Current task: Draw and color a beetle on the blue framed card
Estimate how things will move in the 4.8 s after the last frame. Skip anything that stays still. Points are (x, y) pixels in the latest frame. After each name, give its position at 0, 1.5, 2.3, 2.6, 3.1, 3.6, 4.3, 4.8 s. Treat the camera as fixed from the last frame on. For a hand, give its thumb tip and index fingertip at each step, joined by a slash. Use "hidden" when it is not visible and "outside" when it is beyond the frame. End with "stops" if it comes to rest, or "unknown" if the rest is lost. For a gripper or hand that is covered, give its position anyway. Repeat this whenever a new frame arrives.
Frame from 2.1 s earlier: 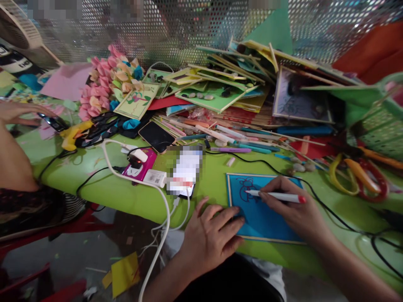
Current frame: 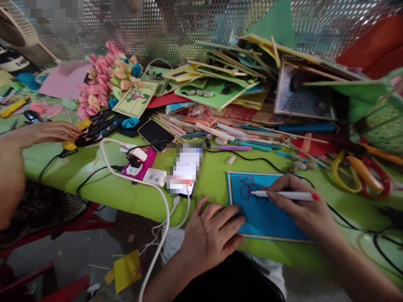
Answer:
white marker with red end: (285, 195) (288, 190) (287, 190) (290, 192) (287, 191) (289, 192) (297, 191) (341, 187)
right hand: (264, 189)/(272, 195) (268, 184)/(278, 191) (266, 184)/(277, 192) (268, 185)/(279, 193) (265, 185)/(277, 193) (266, 186)/(278, 194) (277, 182)/(286, 191) (321, 176)/(325, 175)

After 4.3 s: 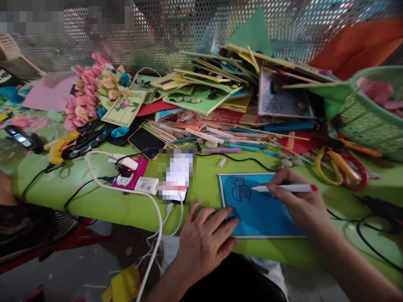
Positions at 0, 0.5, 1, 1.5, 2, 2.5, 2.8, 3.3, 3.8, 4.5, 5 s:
white marker with red end: (285, 189) (321, 183) (286, 184) (291, 179) (275, 171) (274, 169) (278, 170) (301, 175) (306, 175) (311, 180) (248, 182)
left hand: (236, 234)/(238, 221) (236, 232)/(237, 214) (236, 232)/(238, 221) (236, 231)/(238, 219) (231, 224)/(231, 209) (232, 224)/(230, 211) (232, 224)/(231, 206) (233, 231)/(235, 216) (239, 242)/(241, 219) stops
right hand: (266, 182)/(275, 189) (302, 174)/(307, 172) (277, 184)/(274, 178) (280, 173)/(276, 172) (264, 169)/(262, 167) (264, 168)/(261, 165) (266, 167)/(264, 164) (291, 169)/(284, 166) (304, 168)/(295, 168) (303, 173)/(293, 170) (231, 191)/(232, 182)

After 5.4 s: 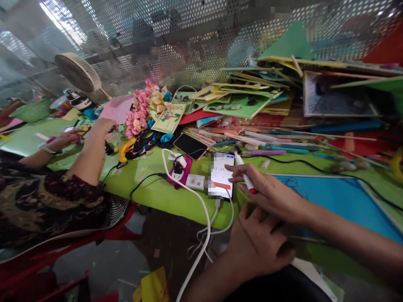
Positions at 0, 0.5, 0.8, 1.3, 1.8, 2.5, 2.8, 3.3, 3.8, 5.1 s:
white marker with red end: (246, 174) (285, 165) (356, 177) (334, 189) (328, 187) (326, 189) (325, 189) (321, 188) (318, 188) (322, 193)
right hand: (251, 190)/(235, 181) (267, 178)/(269, 169) (373, 169)/(332, 173) (320, 183)/(318, 188) (306, 181)/(315, 192) (302, 182)/(314, 193) (301, 183)/(313, 192) (302, 183)/(308, 191) (301, 181)/(306, 192) (301, 187)/(309, 196)

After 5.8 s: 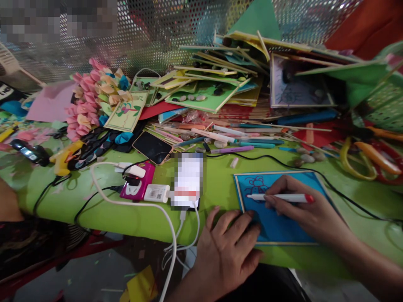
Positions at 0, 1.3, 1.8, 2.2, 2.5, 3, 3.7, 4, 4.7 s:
white marker with red end: (281, 197) (285, 200) (283, 202) (289, 199) (286, 199) (285, 199) (319, 188) (314, 189) (309, 187)
right hand: (262, 196)/(270, 200) (266, 196)/(277, 204) (265, 197)/(274, 204) (271, 195)/(278, 200) (267, 194)/(276, 201) (266, 194)/(275, 201) (296, 183)/(292, 182) (286, 184)/(299, 191) (283, 181)/(293, 189)

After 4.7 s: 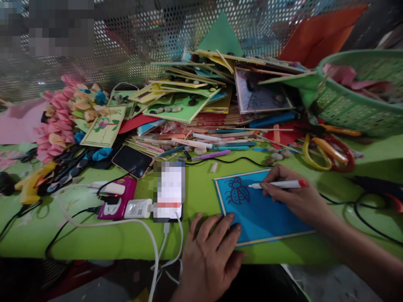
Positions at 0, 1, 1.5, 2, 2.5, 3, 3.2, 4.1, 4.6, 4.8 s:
white marker with red end: (278, 185) (284, 188) (281, 189) (283, 189) (286, 190) (282, 190) (282, 190) (288, 190) (284, 195) (283, 196)
right hand: (256, 182)/(267, 188) (262, 185)/(273, 192) (261, 187)/(271, 193) (263, 187)/(274, 193) (263, 187)/(275, 194) (261, 189)/(271, 194) (261, 188)/(271, 193) (265, 189)/(277, 193) (263, 193)/(273, 199) (263, 193)/(272, 198)

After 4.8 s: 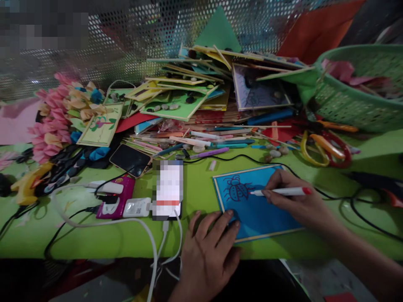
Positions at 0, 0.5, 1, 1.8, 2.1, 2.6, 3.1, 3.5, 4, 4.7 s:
white marker with red end: (281, 192) (288, 192) (284, 192) (320, 176) (322, 209) (316, 220) (314, 218) (314, 216) (318, 221) (306, 213)
blue framed card: (259, 203) (259, 203) (259, 203) (259, 203) (259, 203) (259, 203) (259, 203) (259, 203) (262, 202) (272, 206)
left hand: (242, 244)/(241, 223) (242, 245)/(241, 224) (242, 245)/(241, 224) (239, 242)/(240, 225) (234, 238)/(239, 226) (237, 238)/(242, 226) (222, 211)/(214, 190) (209, 188)/(204, 175) (232, 193)/(226, 178) (242, 181)/(241, 181)
right hand: (261, 190)/(270, 195) (265, 189)/(278, 194) (262, 190)/(273, 195) (296, 168)/(291, 167) (301, 208)/(288, 197) (297, 222)/(287, 209) (297, 222)/(285, 208) (296, 221)/(286, 208) (303, 227)/(288, 211) (323, 219)/(293, 202)

